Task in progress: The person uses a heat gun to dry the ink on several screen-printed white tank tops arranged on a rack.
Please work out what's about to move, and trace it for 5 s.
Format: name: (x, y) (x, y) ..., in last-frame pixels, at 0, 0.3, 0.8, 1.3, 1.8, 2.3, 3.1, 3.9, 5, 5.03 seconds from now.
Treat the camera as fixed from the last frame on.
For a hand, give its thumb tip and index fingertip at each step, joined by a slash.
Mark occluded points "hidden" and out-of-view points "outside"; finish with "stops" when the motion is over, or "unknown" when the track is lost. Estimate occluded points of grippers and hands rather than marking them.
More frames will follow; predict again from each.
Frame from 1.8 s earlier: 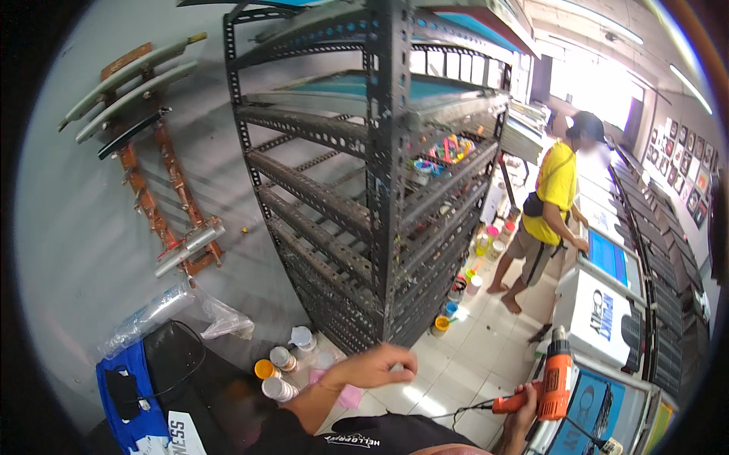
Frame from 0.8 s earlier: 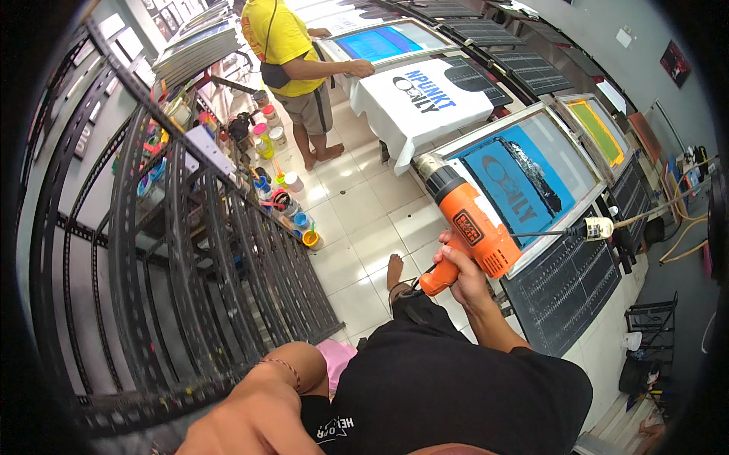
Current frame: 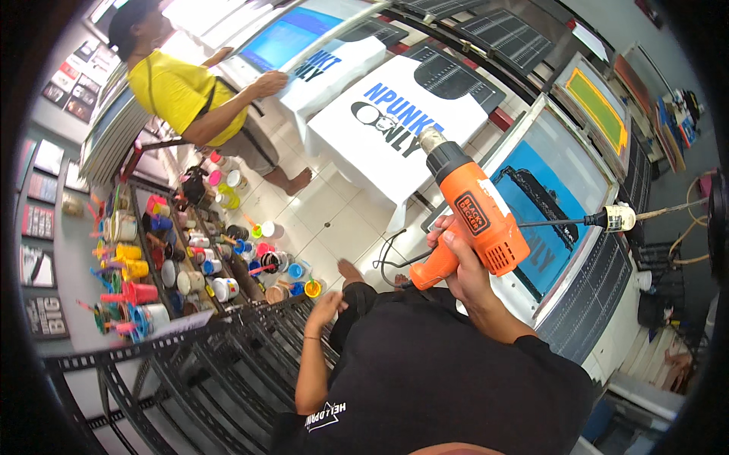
orange heat gun: (474, 212) (462, 168) (431, 190) (440, 128) (456, 93) (454, 101) (451, 98) (450, 106) (446, 93) (445, 93)
black power cord with cream socket: (616, 217) (608, 184) (510, 30) (384, 17) (373, 41) (386, 63) (387, 62) (389, 54) stops
left hand: (345, 293)/(345, 296) (407, 209)/(417, 220) (328, 88)/(326, 99) (272, 73)/(271, 81) (287, 93)/(287, 100) (296, 95)/(295, 99) stops
right hand: (447, 236)/(445, 224) (432, 185)/(433, 176) (389, 199)/(411, 182) (411, 147)/(423, 149) (440, 109)/(446, 114) (433, 117)/(435, 124) (431, 114)/(434, 121) (428, 121)/(433, 128) (427, 109)/(431, 115) (427, 108)/(430, 115)

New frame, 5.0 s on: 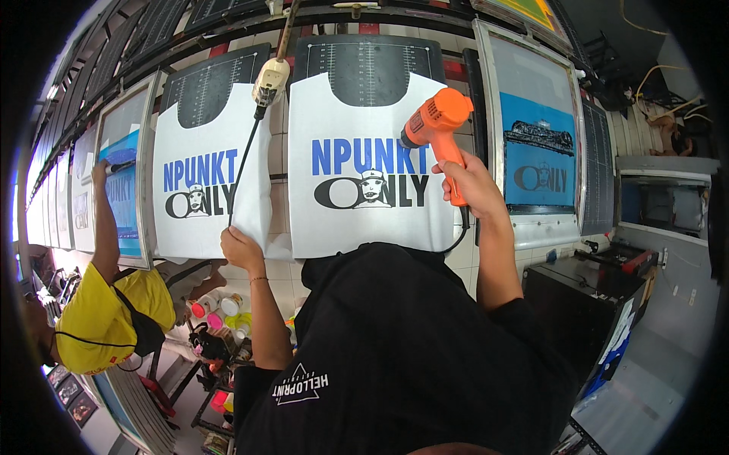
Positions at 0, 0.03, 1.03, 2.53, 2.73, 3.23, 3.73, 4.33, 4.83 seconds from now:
orange heat gun: (440, 122) (439, 121) (432, 141) (426, 148) (424, 154) (428, 121) (427, 133) (430, 152) (430, 125)
black power cord with cream socket: (270, 82) (270, 82) (278, 80) (302, 83) (303, 82) (310, 84) (306, 81) (296, 80) (302, 85)
right hand: (443, 164)/(440, 160) (442, 164)/(438, 159) (438, 191)/(433, 182) (424, 194)/(423, 186) (422, 203)/(423, 193) (423, 163)/(422, 160) (423, 177)/(423, 170) (429, 198)/(427, 191) (435, 170)/(432, 165)

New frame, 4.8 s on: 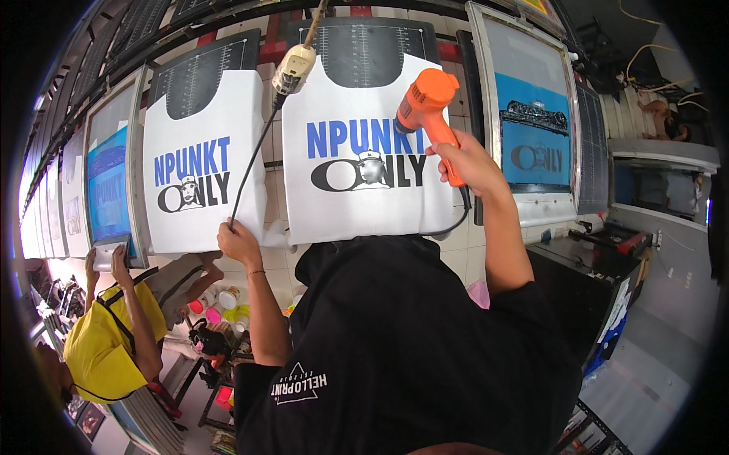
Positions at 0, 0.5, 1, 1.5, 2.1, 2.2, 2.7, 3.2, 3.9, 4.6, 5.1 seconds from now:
orange heat gun: (428, 104) (435, 122) (445, 100) (452, 101) (452, 111) (449, 117) (459, 136) (420, 136) (409, 109) (403, 98) (391, 97)
black power cord with cream socket: (293, 69) (276, 68) (276, 78) (275, 74) (276, 70) (276, 69) (279, 65) (231, 92) (248, 97) (243, 104) (238, 98)
left hand: (231, 219)/(234, 228) (230, 216)/(232, 225) (230, 217)/(232, 226) (230, 217)/(232, 225) (230, 216)/(232, 225) (230, 217)/(232, 225) (229, 218)/(230, 226) (198, 232)/(204, 240) (195, 221)/(201, 230) stops
right hand: (436, 148)/(431, 144) (446, 169)/(440, 165) (450, 144)/(445, 138) (452, 144)/(448, 138) (453, 155)/(449, 150) (454, 161)/(448, 153) (461, 182)/(454, 170) (421, 186)/(417, 173) (405, 152)/(404, 144) (396, 141)/(396, 135) (390, 141)/(389, 136)

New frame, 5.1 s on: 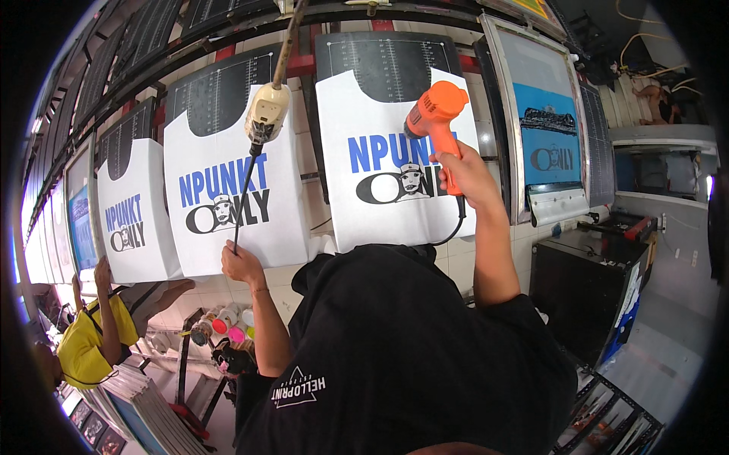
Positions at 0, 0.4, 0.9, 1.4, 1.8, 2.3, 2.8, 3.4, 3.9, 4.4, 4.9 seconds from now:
orange heat gun: (437, 114) (444, 119) (447, 129) (442, 143) (457, 148) (435, 141) (427, 115) (430, 122) (430, 143) (415, 126) (415, 109)
black power cord with cream socket: (267, 113) (270, 112) (269, 107) (263, 99) (259, 98) (223, 124) (220, 109) (235, 102) (249, 99) (244, 103) (242, 103)
left hand: (230, 241)/(235, 248) (230, 240)/(235, 249) (230, 240)/(236, 248) (229, 239)/(235, 248) (227, 242)/(232, 248) (213, 263)/(216, 264) (202, 262)/(194, 270) (204, 260)/(197, 275) stops
right hand: (440, 156)/(435, 150) (443, 162)/(439, 155) (447, 172)/(444, 168) (447, 189)/(443, 177) (460, 193)/(454, 181) (442, 188)/(435, 179) (431, 158)/(427, 150) (436, 164)/(431, 156) (436, 191)/(431, 178) (424, 171)/(419, 161) (421, 153)/(417, 145)

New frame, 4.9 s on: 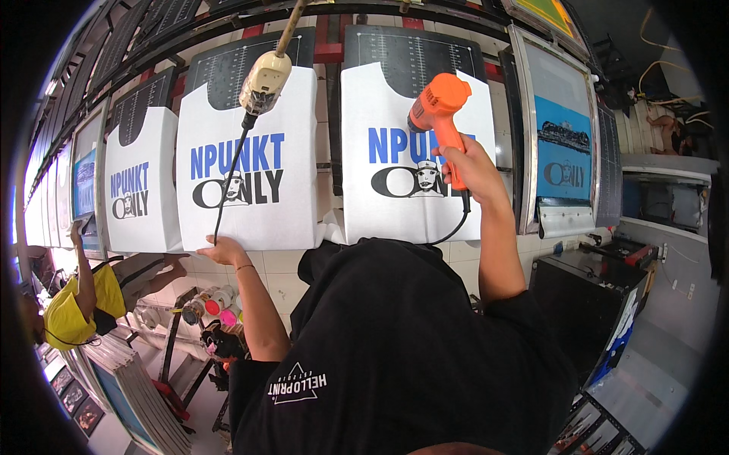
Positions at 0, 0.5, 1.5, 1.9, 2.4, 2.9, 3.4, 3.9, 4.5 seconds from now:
orange heat gun: (441, 106) (444, 141) (419, 108) (412, 107) (427, 113) (431, 123) (426, 107) (418, 120) (420, 145)
black power cord with cream socket: (264, 83) (268, 78) (268, 99) (275, 68) (297, 73) (304, 70) (300, 68) (296, 65) (296, 58)
left hand: (207, 236)/(199, 252) (207, 237)/(198, 251) (197, 245)/(185, 251) (196, 236)/(185, 243) (200, 235)/(188, 239) (200, 233)/(189, 238) unknown
right hand: (443, 149)/(439, 141) (450, 188)/(444, 176) (421, 154)/(418, 148) (416, 151)/(414, 146) (422, 156)/(420, 152) (425, 169)/(423, 162) (422, 152)/(420, 146) (418, 167)/(416, 159) (420, 195)/(418, 182)

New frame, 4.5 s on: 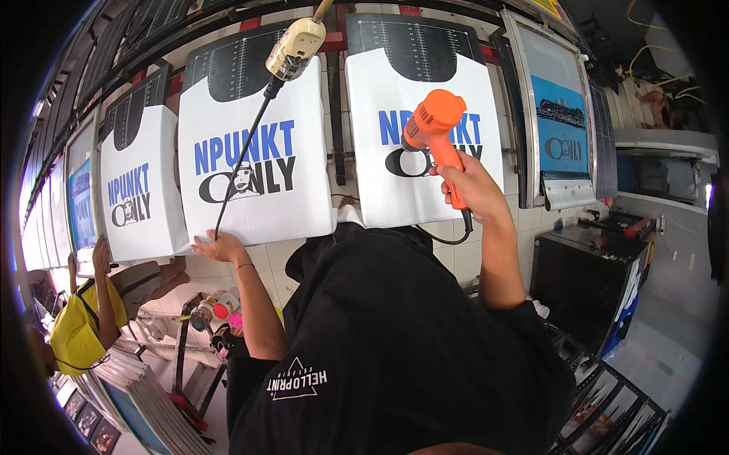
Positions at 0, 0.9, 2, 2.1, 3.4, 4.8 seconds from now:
orange heat gun: (435, 122) (446, 100) (418, 109) (418, 109) (401, 81) (404, 109)
black power cord with cream socket: (295, 49) (266, 70) (271, 55) (272, 53) (262, 61) (264, 37)
left hand: (206, 231)/(194, 238) (202, 241)/(192, 242) (185, 234)/(191, 237) stops
right hand: (440, 169)/(435, 158) (451, 145)/(443, 140) (427, 156)/(422, 145) (427, 156)/(422, 144) (408, 126)/(405, 121) (415, 157)/(411, 146)

